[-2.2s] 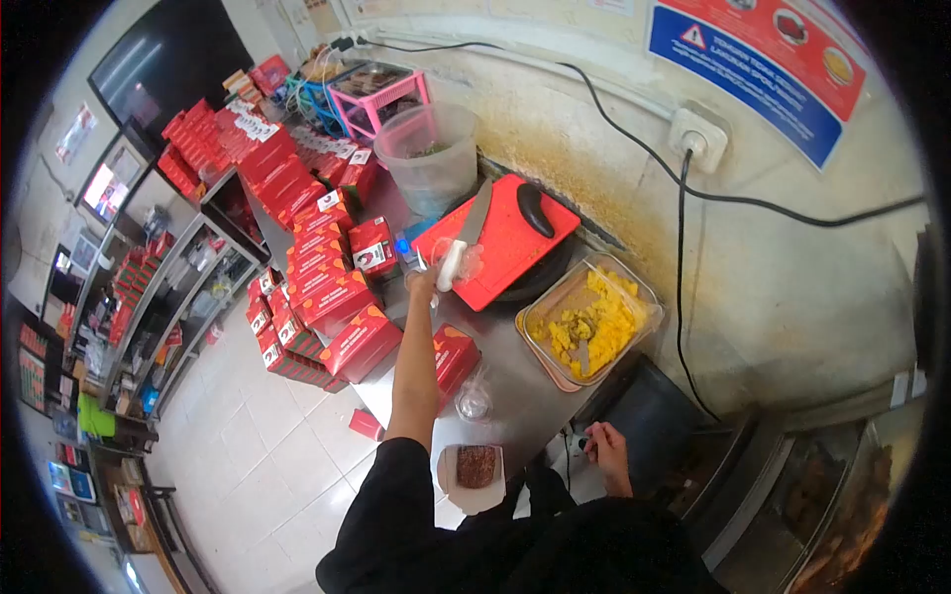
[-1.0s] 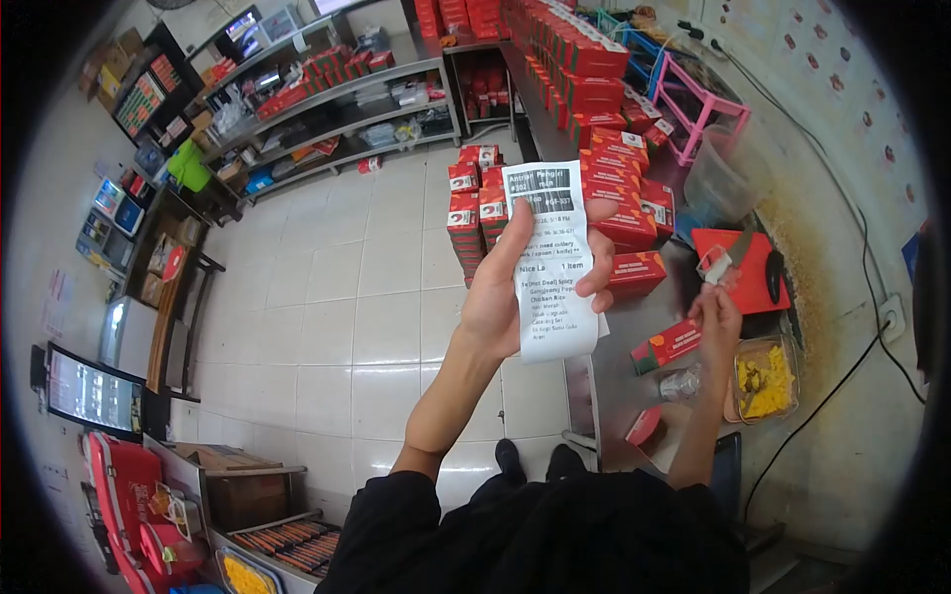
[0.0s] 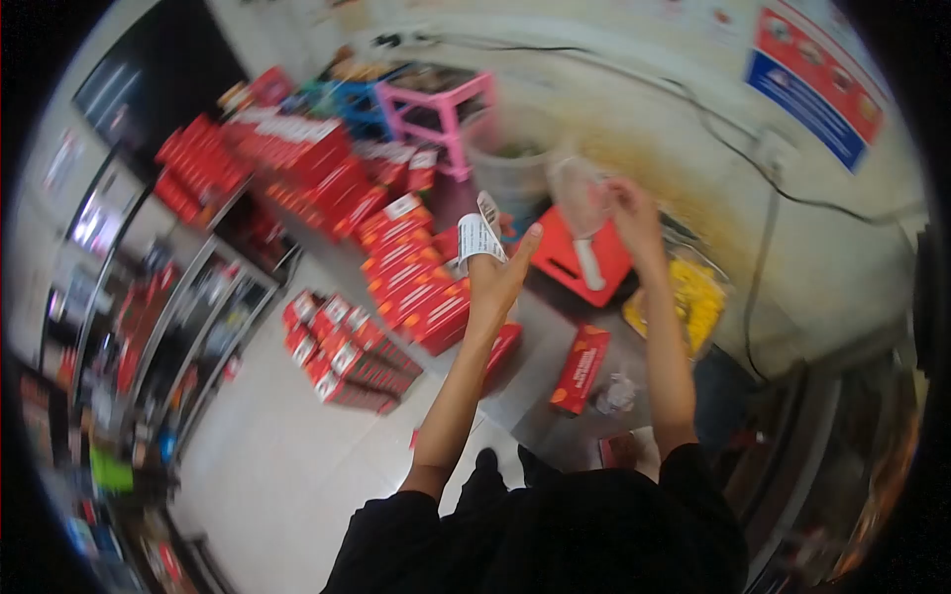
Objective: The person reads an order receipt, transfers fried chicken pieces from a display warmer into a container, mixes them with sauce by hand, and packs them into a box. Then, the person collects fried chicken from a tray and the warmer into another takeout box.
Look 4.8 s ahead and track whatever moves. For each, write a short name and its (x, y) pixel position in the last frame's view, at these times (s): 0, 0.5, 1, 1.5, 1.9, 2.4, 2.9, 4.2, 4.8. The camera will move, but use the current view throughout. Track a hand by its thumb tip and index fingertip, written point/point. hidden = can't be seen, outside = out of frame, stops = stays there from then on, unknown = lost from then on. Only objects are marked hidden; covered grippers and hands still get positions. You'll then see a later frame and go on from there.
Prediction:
white paper order receipt: (480, 235) (620, 453) outside outside outside outside (623, 446) (618, 433) (644, 436)
small deep steel pan: hidden hidden outside outside hidden outside (617, 555) (619, 417) (619, 417)
red and white paper takeout box: (627, 450) (627, 450) (627, 450) (627, 450) (627, 450) (627, 450) (643, 438) (641, 339) (641, 339)
left hand: (529, 228)/(508, 220) (666, 487)/(676, 458) outside outside outside outside (640, 449)/(613, 442) (629, 442)/(610, 443) (653, 450)/(645, 437)
right hand: (604, 190)/(602, 185) (686, 461)/(680, 440) outside outside unknown

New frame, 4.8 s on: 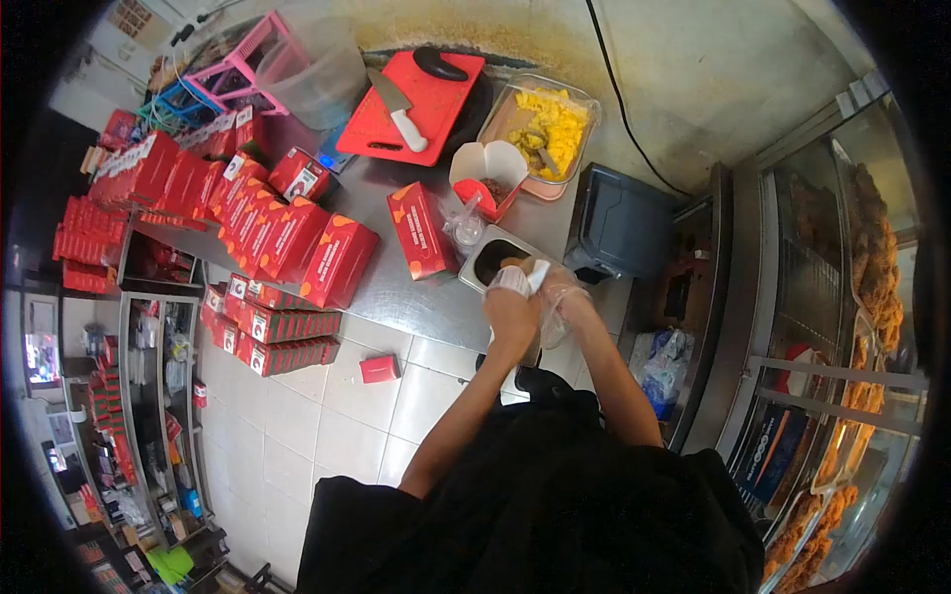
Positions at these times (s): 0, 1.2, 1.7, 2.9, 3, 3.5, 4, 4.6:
white paper order receipt: (516, 279) (475, 329) hidden (658, 225) (706, 193) (835, 171) (855, 179) (860, 186)
small deep steel pan: (498, 261) (498, 261) (498, 261) (680, 194) (722, 183) (858, 216) (877, 238) (879, 243)
small black ladle: hidden (545, 285) (545, 285) (701, 214) (742, 204) (857, 232) (871, 250) (872, 258)
left hand: (533, 293)/(519, 281) (461, 304)/(442, 322) (519, 288)/(491, 300) (686, 196)/(660, 177) (732, 175)/(708, 150) (862, 182)/(857, 181) (880, 201)/(877, 203) (885, 207)/(881, 213)
right hand: (527, 272)/(525, 275) (852, 115)/(835, 99) unknown

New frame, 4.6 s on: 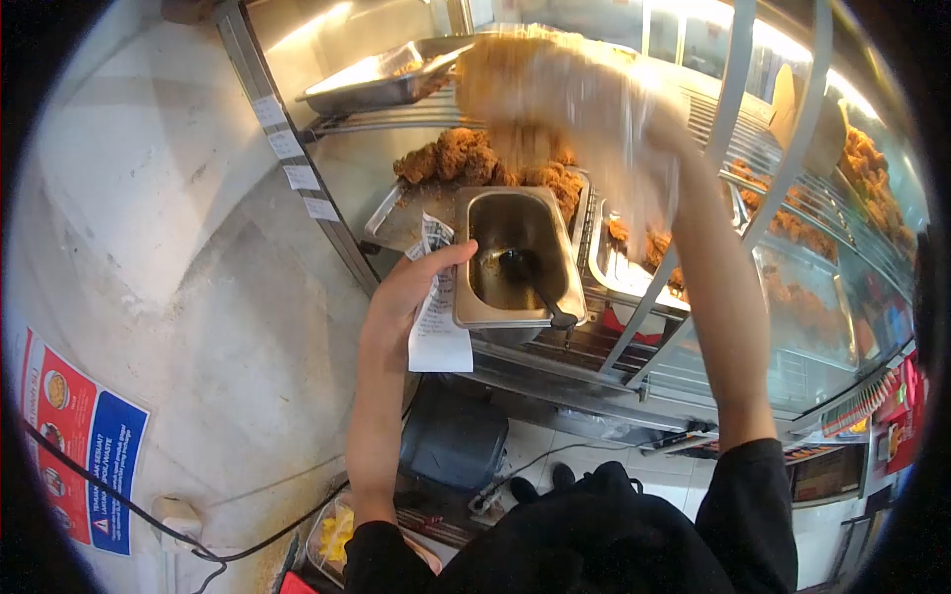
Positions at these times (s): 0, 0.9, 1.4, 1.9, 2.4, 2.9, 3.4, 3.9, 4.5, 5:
white paper order receipt: (437, 301) (435, 340) (434, 361) (431, 383) (430, 398) (434, 395) (424, 422) (475, 479) (849, 478) (870, 437)
small deep steel pan: (516, 257) (511, 290) (508, 307) (506, 319) (504, 329) (500, 335) (475, 361) (500, 415) (847, 472) (872, 476)
small black ladle: (541, 291) (549, 343) (553, 372) (557, 395) (561, 410) (556, 398) (527, 416) (786, 502) hidden hidden

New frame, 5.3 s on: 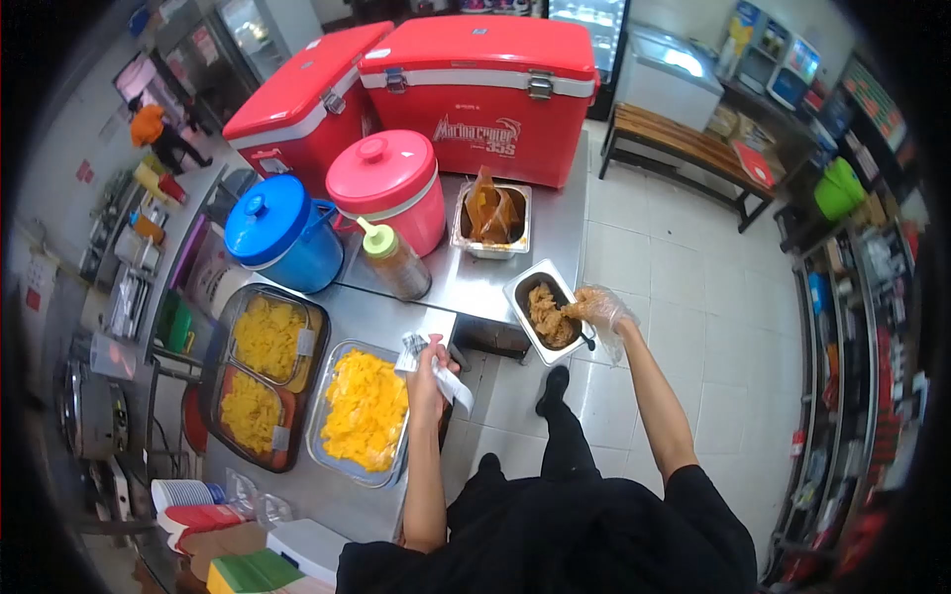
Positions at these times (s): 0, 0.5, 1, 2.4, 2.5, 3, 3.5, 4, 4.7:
white paper order receipt: (435, 371) (482, 206) (485, 130) (548, 283) (555, 279) (578, 305) (583, 316) (582, 322) (588, 309)
small deep steel pan: (548, 312) (532, 270) stops
small black ladle: (585, 339) (581, 218) (586, 205) (564, 248) (563, 236) (557, 248) (559, 262) stops
plastic bag of dark sauce: (489, 212) (486, 197) (515, 153) (563, 156) (560, 158) (563, 221) stops
left hand: (436, 343)/(438, 338) (493, 216)/(483, 206) (498, 138)/(498, 119) (554, 257)/(549, 270) (563, 256)/(561, 265) (584, 283)/(578, 291) (585, 292)/(579, 298) (587, 297)/(581, 302) (594, 293)/(585, 295)
right hand: (566, 310)/(576, 309) (545, 227)/(550, 228) (541, 149)/(506, 144) (593, 133)/(562, 154) (592, 133)/(562, 156) (574, 198)/(572, 211) (568, 212)/(558, 218) stops

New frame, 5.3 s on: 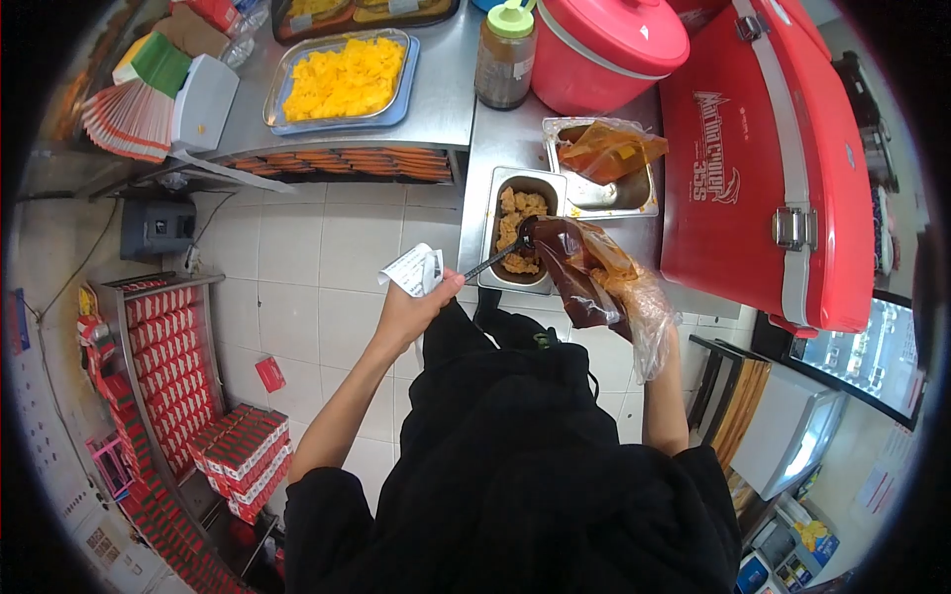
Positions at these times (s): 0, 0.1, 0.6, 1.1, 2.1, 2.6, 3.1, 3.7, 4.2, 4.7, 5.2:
white paper order receipt: (415, 270) (410, 271) (444, 283) (448, 262) (625, 140) (461, 265) (456, 314) (469, 296) (471, 277) (372, 292) (184, 352)
small deep steel pan: (523, 227) (523, 227) (523, 227) (523, 227) (523, 227) (523, 227) (523, 227) (523, 227) (519, 219) (400, 234) (173, 312)
small black ladle: (499, 255) (496, 255) (493, 245) (509, 265) (520, 282) (522, 270) (528, 273) (507, 264) (494, 246) (278, 325) (170, 374)
plastic bag of dark sauce: (584, 272) (580, 270) (584, 266) (621, 215) (617, 173) (601, 171) (601, 171) (601, 171) (601, 171) (601, 171) hidden
left hand: (461, 276)/(453, 280) (457, 277)/(450, 282) (468, 295)/(460, 285) (471, 274)/(457, 261) (609, 155)/(627, 146) (493, 273)/(466, 261) (500, 322)/(492, 330) (486, 310)/(470, 302) (484, 292)/(462, 270) (391, 297)/(386, 292) (183, 341)/(187, 343)
right hand: (597, 275)/(593, 249) (599, 272)/(592, 246) (608, 265)/(597, 246) (637, 220)/(636, 193) (631, 181)/(626, 162) (682, 255)/(677, 234) (543, 248)/(540, 224) (531, 242)/(528, 225) (511, 235)/(507, 210) (410, 280)/(385, 228) (189, 326)/(173, 317)

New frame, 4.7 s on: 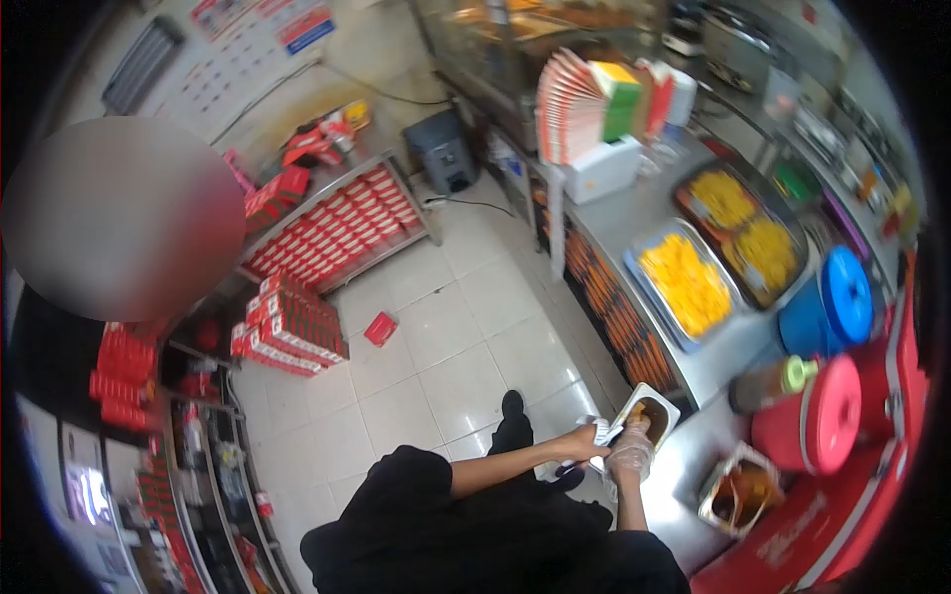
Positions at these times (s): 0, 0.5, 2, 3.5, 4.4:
white paper order receipt: (602, 435) (426, 278) (349, 133) (318, 142) (317, 143)
small deep steel pan: (642, 423) (450, 249) (371, 149) (351, 136) (348, 136)
small black ladle: (543, 384) (411, 277) hidden (318, 124) (316, 125)
left hand: (610, 451)/(606, 443) (440, 276)/(437, 279) (353, 133)/(352, 136) (326, 134)/(325, 139) (325, 136)/(324, 139)
right hand: (616, 449)/(640, 411) (450, 273)/(445, 250) (374, 156)/(370, 157) (348, 137)/(347, 139) (347, 137)/(346, 139)

